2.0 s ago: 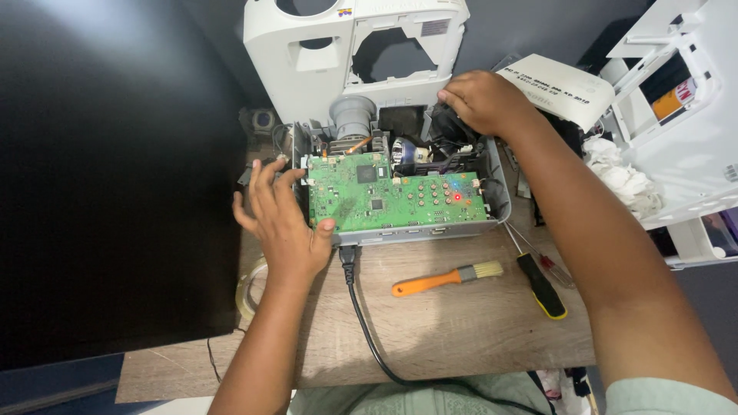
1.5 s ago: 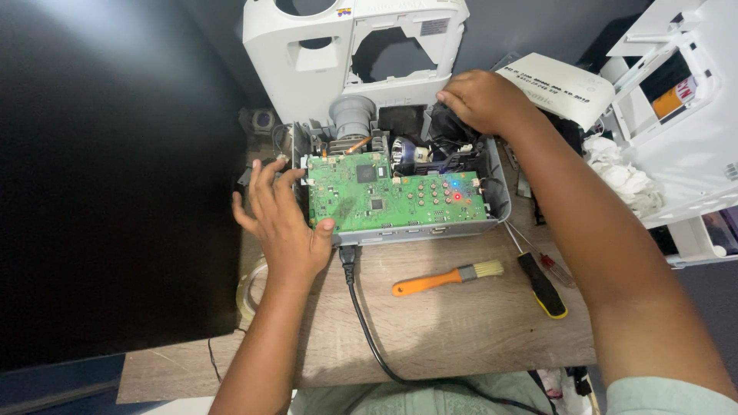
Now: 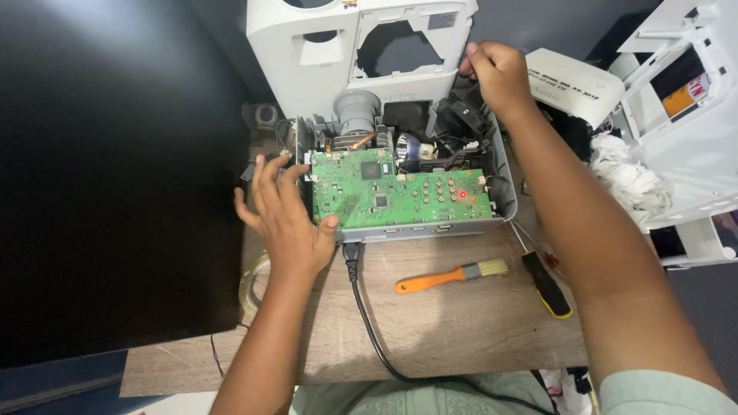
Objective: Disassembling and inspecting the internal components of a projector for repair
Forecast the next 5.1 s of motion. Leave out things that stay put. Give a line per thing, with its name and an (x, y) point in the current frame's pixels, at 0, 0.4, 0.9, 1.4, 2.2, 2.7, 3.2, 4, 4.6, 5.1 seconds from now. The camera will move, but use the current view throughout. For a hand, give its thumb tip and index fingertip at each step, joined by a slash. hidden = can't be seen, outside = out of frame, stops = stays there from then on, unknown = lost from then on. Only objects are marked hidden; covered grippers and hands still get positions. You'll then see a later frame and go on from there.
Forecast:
left hand: (334, 220)/(306, 170) (335, 218)/(308, 169) (336, 219)/(307, 170) (336, 215)/(308, 168) (340, 222)/(306, 170) (329, 230)/(308, 166) (323, 232)/(306, 165) (318, 228)/(306, 167) (327, 228)/(307, 166) (347, 246)/(331, 177)
right hand: (470, 46)/(462, 69) (480, 52)/(484, 50) (483, 66)/(477, 53) (519, 64)/(514, 36) (519, 125)/(518, 139) (496, 102)/(481, 76) (464, 153)/(414, 144) (499, 45)/(456, 73) (510, 41)/(470, 62) (483, 186)/(451, 178)

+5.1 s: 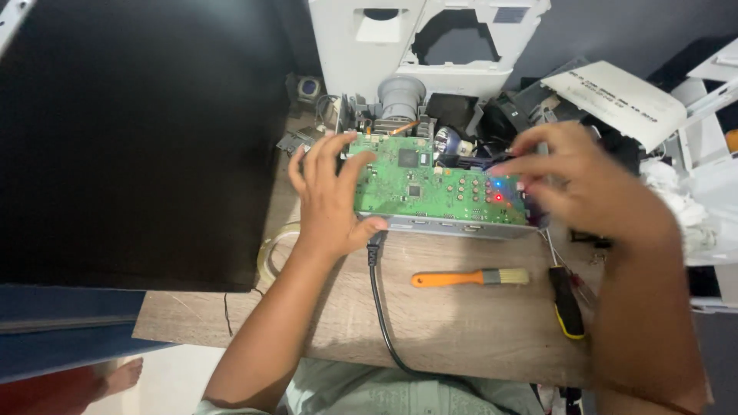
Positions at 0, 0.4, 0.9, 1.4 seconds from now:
right hand: (525, 190)/(493, 178) (490, 200)/(453, 193) (485, 199)/(452, 191) (553, 182)/(539, 174)

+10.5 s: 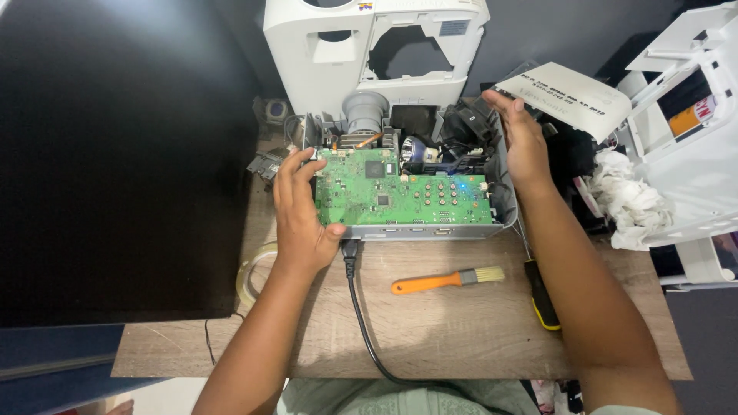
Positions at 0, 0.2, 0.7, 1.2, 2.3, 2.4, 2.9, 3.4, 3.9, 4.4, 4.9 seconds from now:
left hand: (343, 235)/(323, 162) (343, 236)/(322, 163) (343, 237)/(323, 164) (343, 238)/(322, 164) (343, 237)/(316, 159) (343, 238)/(313, 159) (341, 232)/(312, 158) (340, 231)/(316, 160) (355, 216)/(311, 164) (368, 267)/(338, 278) (365, 265)/(345, 274)
right hand: (520, 100)/(489, 91) (521, 100)/(488, 92) (523, 100)/(490, 92) (526, 98)/(496, 88) (525, 98)/(495, 87) (523, 98)/(495, 88) (517, 99)/(495, 87) (507, 117)/(506, 114) (478, 194)/(478, 188) (424, 248)/(422, 245) (384, 236)/(382, 233)

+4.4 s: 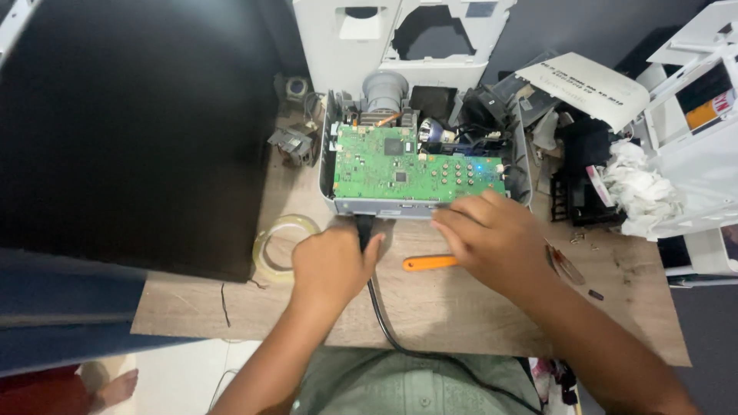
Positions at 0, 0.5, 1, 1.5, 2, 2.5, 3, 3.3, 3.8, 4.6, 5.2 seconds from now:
black power cord with plug: (364, 229) (366, 227) (365, 229) (373, 244) (453, 251) outside (670, 266) (673, 256) (671, 259) (658, 249) (658, 249)
left hand: (379, 240)/(349, 250) (376, 238)/(355, 246) (372, 241)/(353, 247) (388, 260)/(367, 271) (468, 285)/(436, 293) (443, 218)/(416, 185) (430, 220)/(407, 188) (429, 219)/(398, 186) (421, 211)/(391, 178) (408, 204)/(379, 170) (407, 206)/(348, 144)
right hand: (438, 219)/(436, 216) (399, 207)/(396, 205) (395, 209)/(394, 207) (425, 190)/(415, 189) (444, 344)/(439, 335) outside/(704, 314) (713, 309)/(719, 304) (690, 297)/(691, 283) (670, 281)/(679, 290) (515, 236)/(528, 206) (419, 207)/(439, 172)

